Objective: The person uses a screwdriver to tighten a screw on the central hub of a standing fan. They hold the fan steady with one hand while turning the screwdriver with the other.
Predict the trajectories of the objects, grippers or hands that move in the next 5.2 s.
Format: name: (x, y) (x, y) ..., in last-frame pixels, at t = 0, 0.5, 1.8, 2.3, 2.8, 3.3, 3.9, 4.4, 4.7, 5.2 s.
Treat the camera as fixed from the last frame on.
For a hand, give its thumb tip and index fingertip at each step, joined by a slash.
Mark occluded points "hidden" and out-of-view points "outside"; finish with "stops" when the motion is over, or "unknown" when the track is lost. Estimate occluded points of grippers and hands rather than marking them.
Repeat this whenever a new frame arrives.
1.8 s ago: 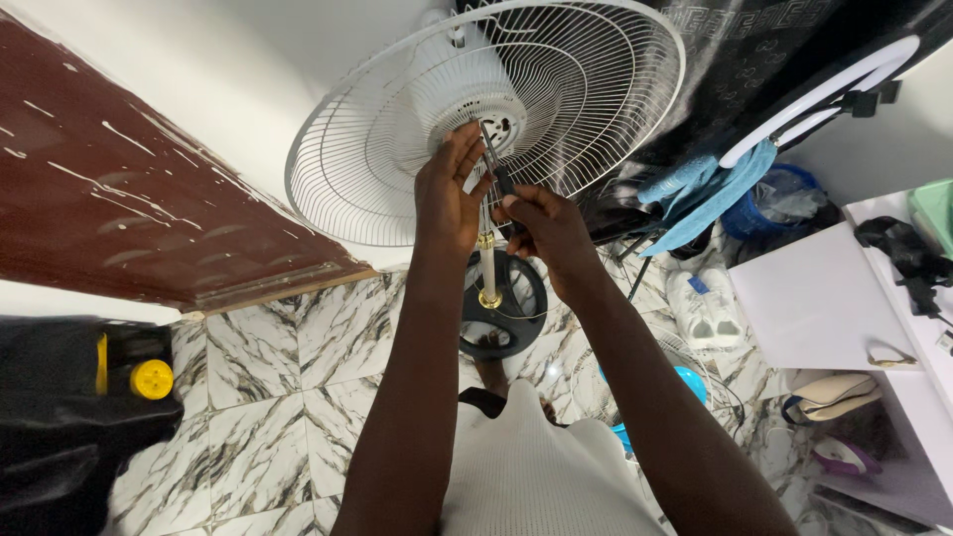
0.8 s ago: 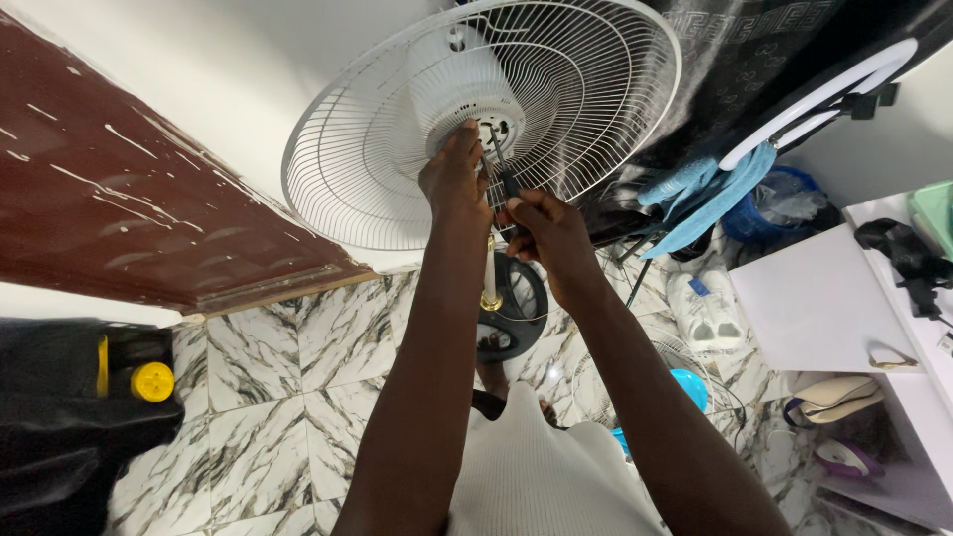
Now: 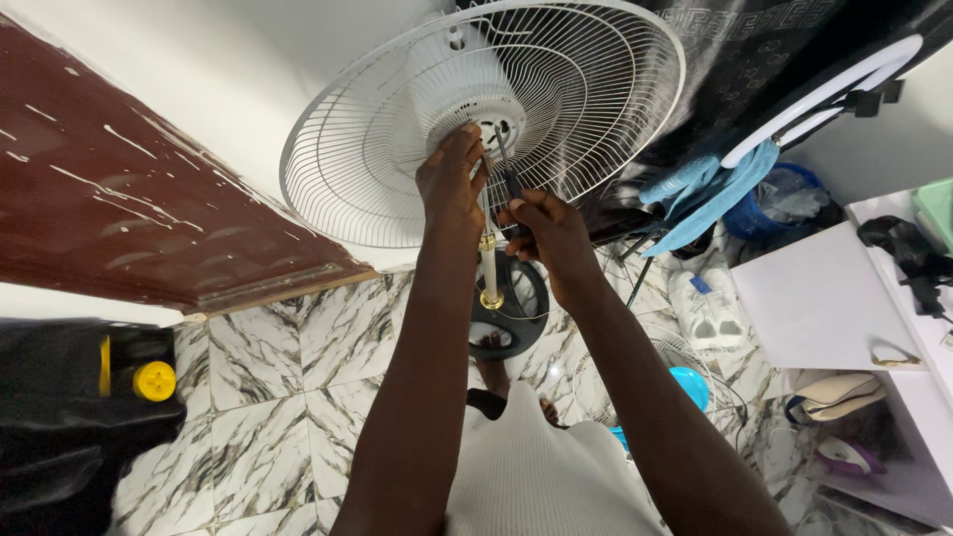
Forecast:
black-handled screwdriver: (511, 177) (527, 178) (526, 172) (505, 168) (499, 166) (496, 167) (497, 169) (502, 169) (506, 183) (509, 208)
left hand: (471, 131)/(473, 130) (452, 133)/(465, 141) (419, 145)/(437, 154) (422, 150)/(438, 158) (412, 178)/(427, 199) (414, 190)/(439, 189) (433, 160)/(452, 165) (442, 136)/(463, 141) (434, 135)/(453, 141) (439, 133)/(477, 160)
right hand: (518, 202)/(511, 203) (534, 203)/(526, 206) (528, 178)/(507, 180) (507, 172)/(486, 164) (500, 166)/(483, 155) (500, 168)/(483, 157) (500, 170)/(483, 158) (506, 170)/(489, 160) (509, 185)/(497, 168) (520, 207)/(507, 193)

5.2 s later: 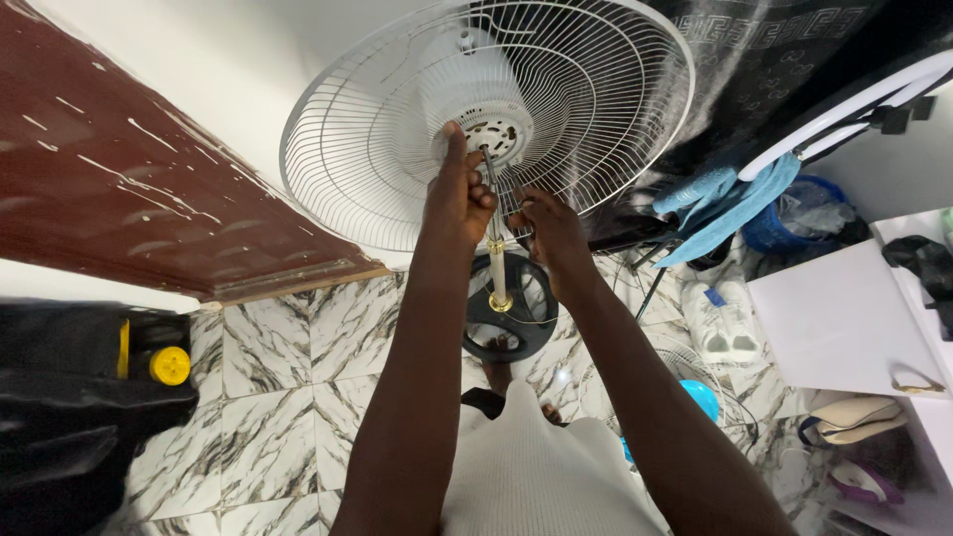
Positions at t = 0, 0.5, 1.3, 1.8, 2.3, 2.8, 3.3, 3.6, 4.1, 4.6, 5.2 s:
black-handled screwdriver: (518, 205) (513, 211) (501, 202) (502, 201) (502, 202) (503, 204) stops
left hand: (450, 129)/(487, 157) (446, 132)/(482, 162) (439, 138)/(485, 181) (442, 135)/(486, 175) stops
right hand: (528, 205)/(516, 191) (526, 203)/(513, 198) (519, 207)/(499, 204) (518, 208)/(500, 200) (518, 208)/(500, 199) (510, 208)/(496, 210) (509, 207)/(495, 209) (507, 211)/(495, 206) (507, 216)/(501, 207) (501, 214)/(487, 225) (508, 211)/(499, 230)

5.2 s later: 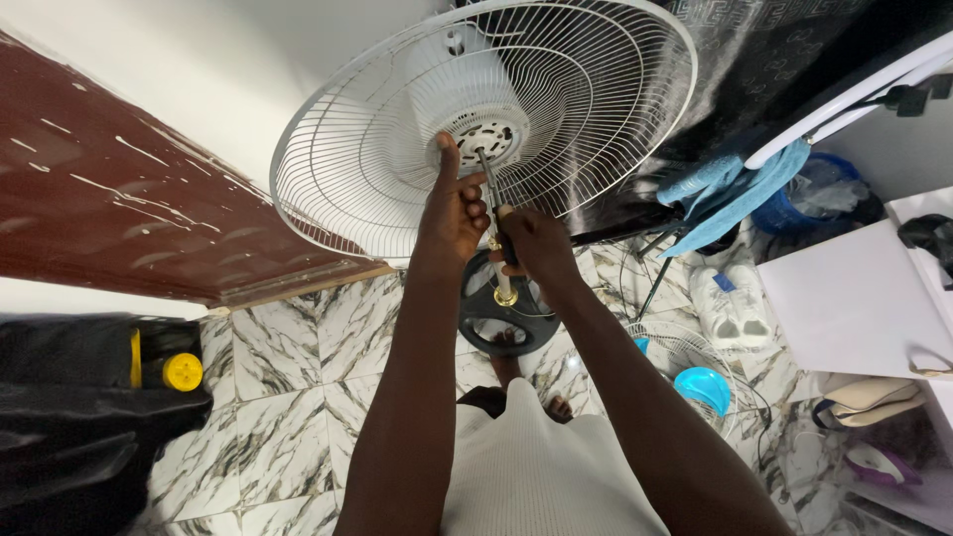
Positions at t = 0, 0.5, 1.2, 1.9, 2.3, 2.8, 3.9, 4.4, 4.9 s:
black-handled screwdriver: (502, 211) (500, 210) (501, 212) (501, 210) (501, 211) (505, 214) (471, 212) stops
left hand: (438, 140)/(490, 178) (436, 141)/(492, 180) (434, 145)/(494, 178) (438, 145)/(496, 176) (437, 144)/(496, 176) (437, 144)/(495, 176) (411, 147)/(486, 173) stops
right hand: (506, 213)/(498, 232) (501, 221)/(497, 227) (497, 224)/(502, 223) (500, 219)/(506, 225) (500, 223)/(497, 226) (503, 222)/(505, 236) (474, 217)/(476, 226) (464, 215)/(468, 224) (465, 219)/(468, 228)

